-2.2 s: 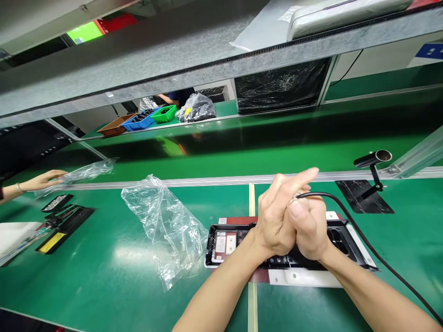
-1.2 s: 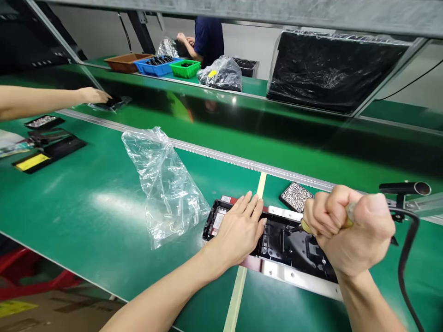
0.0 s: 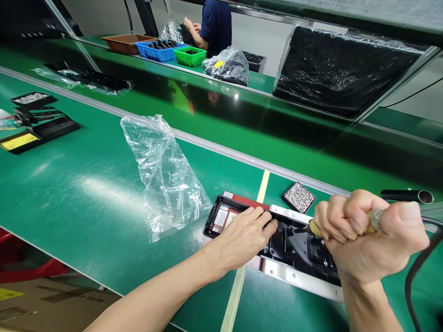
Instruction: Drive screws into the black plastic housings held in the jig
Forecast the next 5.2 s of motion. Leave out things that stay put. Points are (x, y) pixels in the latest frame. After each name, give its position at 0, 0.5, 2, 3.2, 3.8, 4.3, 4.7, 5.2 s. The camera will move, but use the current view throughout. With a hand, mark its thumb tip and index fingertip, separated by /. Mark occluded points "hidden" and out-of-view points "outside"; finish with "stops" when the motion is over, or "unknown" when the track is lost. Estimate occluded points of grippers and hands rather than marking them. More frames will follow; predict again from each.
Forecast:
yellow-handled corded soldering iron: (334, 224) (334, 225) (335, 225) (340, 227) (346, 230) (348, 224) (340, 223) (336, 225)
right hand: (388, 192)/(364, 236) (392, 193)/(365, 235) (398, 196)/(365, 235) (390, 197)/(361, 235) (395, 216)/(376, 247) (368, 187)/(364, 220) (380, 182)/(368, 215) (376, 184)/(365, 222)

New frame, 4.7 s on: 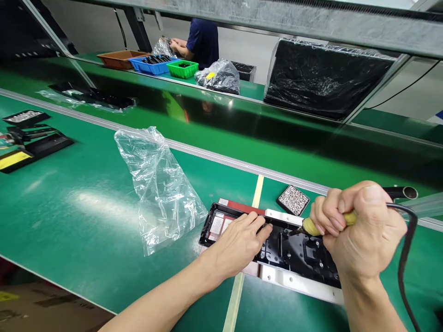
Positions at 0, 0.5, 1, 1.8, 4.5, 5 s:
yellow-handled corded soldering iron: (327, 223) (322, 225) (320, 225) (320, 224) outside (442, 198)
right hand: (357, 183)/(351, 214) (355, 185)/(349, 221) (350, 185)/(347, 220) (346, 187)/(344, 220) outside (438, 209)/(436, 203)

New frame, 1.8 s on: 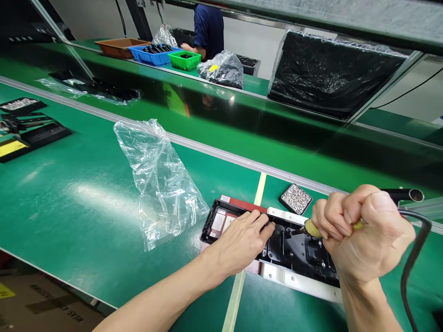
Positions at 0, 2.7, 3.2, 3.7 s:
yellow-handled corded soldering iron: (329, 226) outside outside outside
right hand: (357, 188)/(355, 223) outside outside/(442, 207) (342, 257)/(317, 246)

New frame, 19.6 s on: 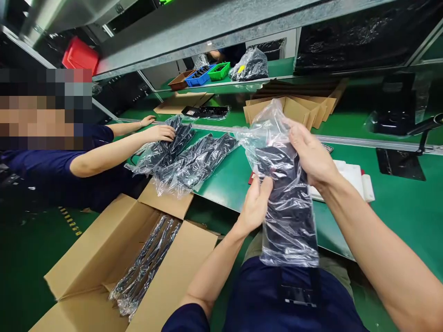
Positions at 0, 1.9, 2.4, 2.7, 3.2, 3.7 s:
black plastic housing: (285, 203) (258, 238) (260, 237) (254, 231) (293, 208) (304, 190)
clear plastic bag: (282, 180) hidden (250, 196) (236, 162) (236, 172) (235, 158)
right hand: (287, 126)/(275, 127) (270, 233)/(266, 219) (267, 226)/(262, 223) (266, 232)/(260, 229) (304, 214)/(300, 212) (317, 185)/(315, 187)

